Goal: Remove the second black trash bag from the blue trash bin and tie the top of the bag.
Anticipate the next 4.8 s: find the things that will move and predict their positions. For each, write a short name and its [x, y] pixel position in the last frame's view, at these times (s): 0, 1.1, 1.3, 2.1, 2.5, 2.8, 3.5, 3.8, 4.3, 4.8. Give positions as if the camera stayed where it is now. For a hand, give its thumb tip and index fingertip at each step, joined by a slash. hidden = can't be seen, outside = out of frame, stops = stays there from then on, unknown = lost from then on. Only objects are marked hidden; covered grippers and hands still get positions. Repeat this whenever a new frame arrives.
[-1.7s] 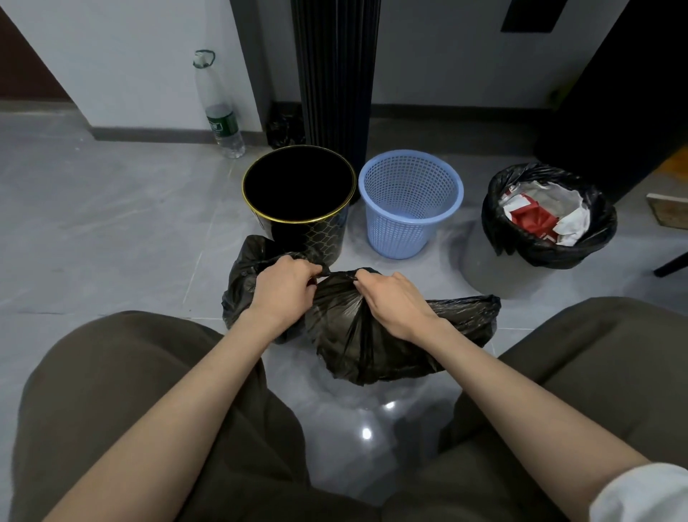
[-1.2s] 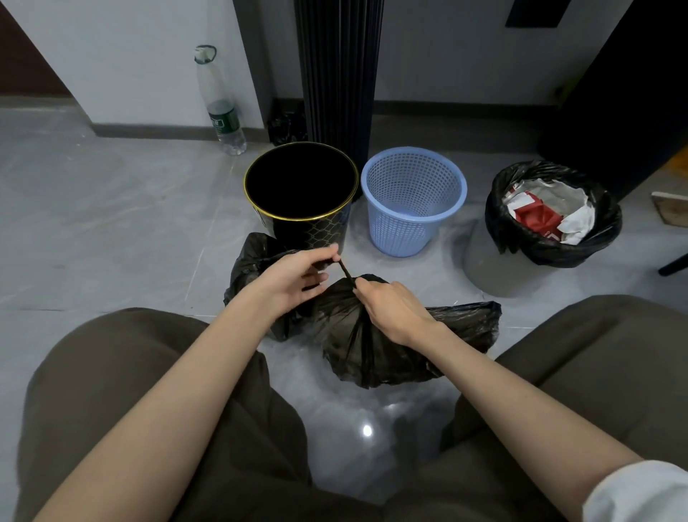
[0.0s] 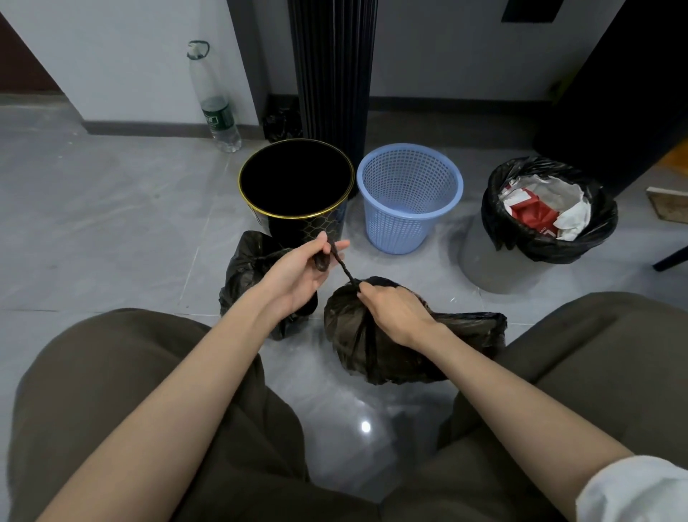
filled black trash bag: [374, 337] [355, 351] [356, 352] [359, 356] [353, 356] [348, 361] [345, 366] stops
left hand: [328, 235]/[328, 252] [314, 318]/[312, 312] [344, 345]/[344, 299] [377, 336]/[357, 261] [411, 322]/[403, 307] [386, 317]/[388, 323] [373, 321]/[379, 328] [383, 330]/[386, 337] [380, 324]/[382, 338] [373, 311]/[374, 328]
right hand: [360, 292]/[368, 298] [418, 321]/[411, 312] [421, 308]/[417, 310] [407, 295]/[402, 303] [390, 292]/[386, 301] [427, 275]/[425, 274] [401, 306]/[403, 312] [386, 319]/[403, 331] [392, 307]/[373, 319] [390, 298]/[393, 315]

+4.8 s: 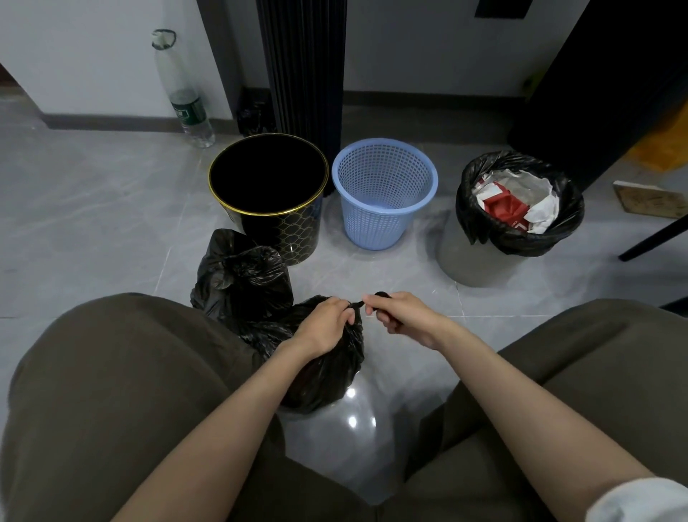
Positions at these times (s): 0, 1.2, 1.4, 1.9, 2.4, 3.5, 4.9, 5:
filled black trash bag: [320, 366] [336, 361] [352, 354] [369, 356] [359, 359] [360, 364] [371, 352] [375, 349]
left hand: [347, 308]/[349, 325] [359, 314]/[361, 311] [343, 355]/[327, 304] [340, 338]/[349, 358] [336, 316]/[326, 312] [336, 326]/[334, 339] [345, 289]/[364, 290] [348, 291]/[359, 287]
right hand: [363, 294]/[366, 312] [391, 275]/[371, 274] [402, 273]/[385, 267] [366, 310]/[356, 321] [349, 340]/[358, 330] [361, 330]/[365, 335] [357, 309]/[370, 326] [360, 308]/[368, 324]

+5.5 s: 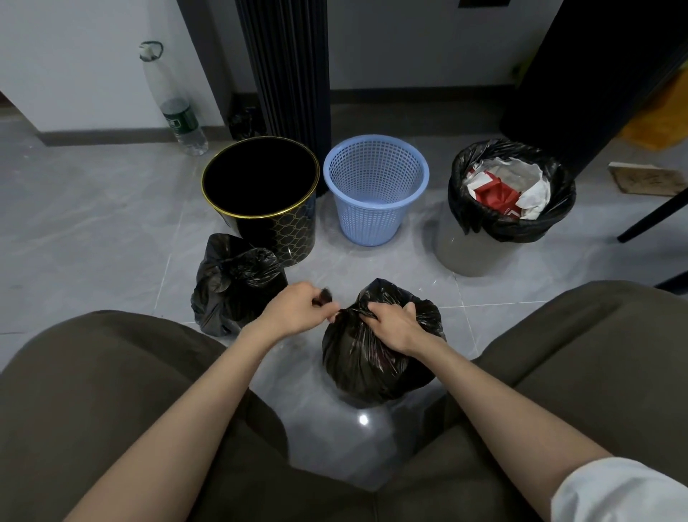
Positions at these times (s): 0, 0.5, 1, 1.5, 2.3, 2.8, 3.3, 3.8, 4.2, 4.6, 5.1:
filled black trash bag: [376, 347] [357, 358] [355, 361] [357, 368] [354, 370] [352, 360] [351, 366] [349, 355] [352, 352] [357, 367] [356, 359]
left hand: [341, 300]/[332, 317] [329, 283]/[342, 293] [329, 306]/[342, 289] [355, 308]/[352, 313] [339, 311]/[341, 321] [326, 294]/[339, 306] [342, 302]/[352, 316] [347, 324]/[346, 325] [341, 307]/[346, 309] [352, 315]/[363, 315] [324, 323]/[323, 322]
right hand: [363, 308]/[368, 320] [350, 323]/[359, 323] [381, 306]/[367, 293] [359, 317]/[367, 317] [349, 322]/[359, 322] [365, 308]/[356, 315] [344, 308]/[344, 320] [365, 287]/[363, 293] [362, 299]/[352, 299] [359, 302]/[342, 300] [355, 312]/[342, 318]

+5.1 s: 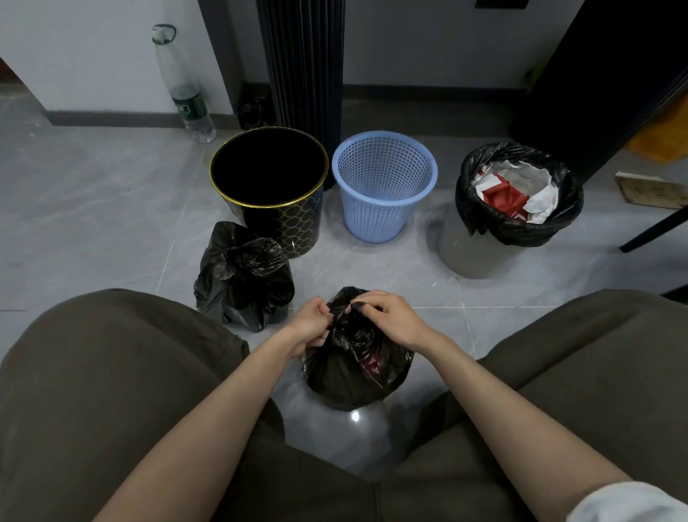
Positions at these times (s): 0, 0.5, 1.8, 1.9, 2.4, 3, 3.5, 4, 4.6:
filled black trash bag: [357, 353] [351, 335] [360, 336] [361, 347] [345, 361] [345, 359] [347, 357] [363, 349] [363, 370]
left hand: [327, 315]/[326, 315] [297, 323]/[299, 314] [343, 294]/[354, 301] [354, 313]/[354, 299] [352, 337]/[343, 352] [333, 315]/[346, 317] [319, 325]/[334, 319] [318, 324]/[331, 312] [346, 298]/[362, 287]
right hand: [359, 306]/[346, 312] [399, 318]/[393, 320] [384, 288]/[374, 302] [378, 291]/[371, 306] [371, 292]/[363, 301] [358, 337]/[348, 327] [362, 320]/[349, 326] [350, 317]/[343, 329] [343, 339]/[343, 363]

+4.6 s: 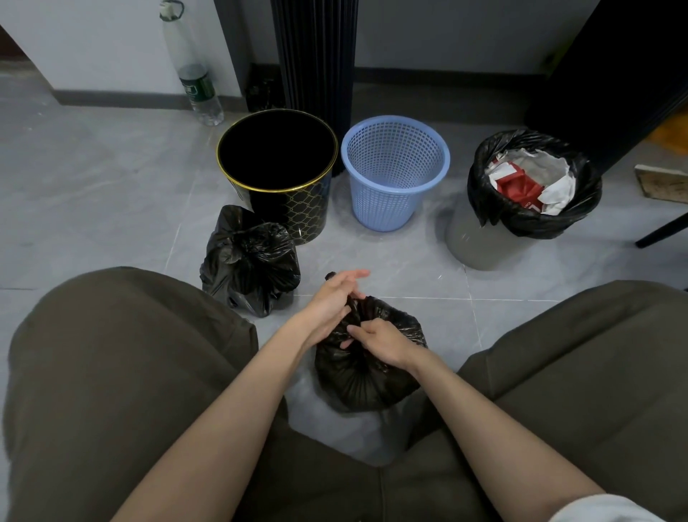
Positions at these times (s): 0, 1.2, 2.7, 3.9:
filled black trash bag: [368, 358] [363, 352] [371, 336] [376, 286]
left hand: [352, 286]/[369, 275] [339, 332]/[339, 326] [356, 320]/[358, 334] [378, 242]/[382, 245]
right hand: [348, 327]/[347, 350] [360, 329]/[362, 321] [369, 320]/[387, 305] [396, 244]/[396, 233]

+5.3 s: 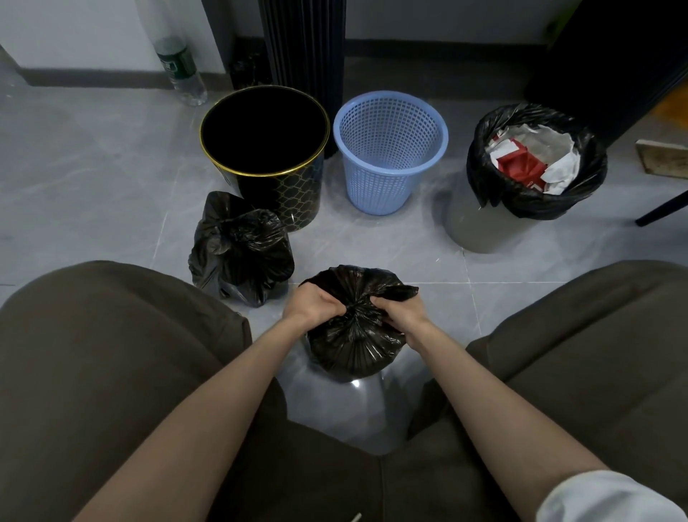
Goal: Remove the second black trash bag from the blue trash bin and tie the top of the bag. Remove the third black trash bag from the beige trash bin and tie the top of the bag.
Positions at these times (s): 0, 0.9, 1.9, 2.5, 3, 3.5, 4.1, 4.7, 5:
filled black trash bag: [355, 323] [356, 321] [355, 323] [350, 311] [339, 230] [360, 225] stops
beige trash bin with black liner: [523, 179] [523, 179] [523, 179] [523, 179] [523, 179] [523, 179] [522, 184] [493, 218] [491, 221]
left hand: [344, 308]/[344, 304] [349, 307]/[343, 312] [325, 288]/[330, 283] [318, 250]/[323, 246] [321, 216]/[320, 208] [382, 194]/[384, 181] [433, 186]/[438, 177] [436, 241]/[438, 240] [435, 233]/[446, 225]
right hand: [367, 299]/[376, 295] [384, 285]/[384, 292] [360, 306]/[355, 286] [373, 280]/[364, 278] [356, 220]/[348, 218] [479, 201]/[468, 197] [518, 219]/[495, 209] [501, 252]/[491, 248] [540, 266]/[542, 267]

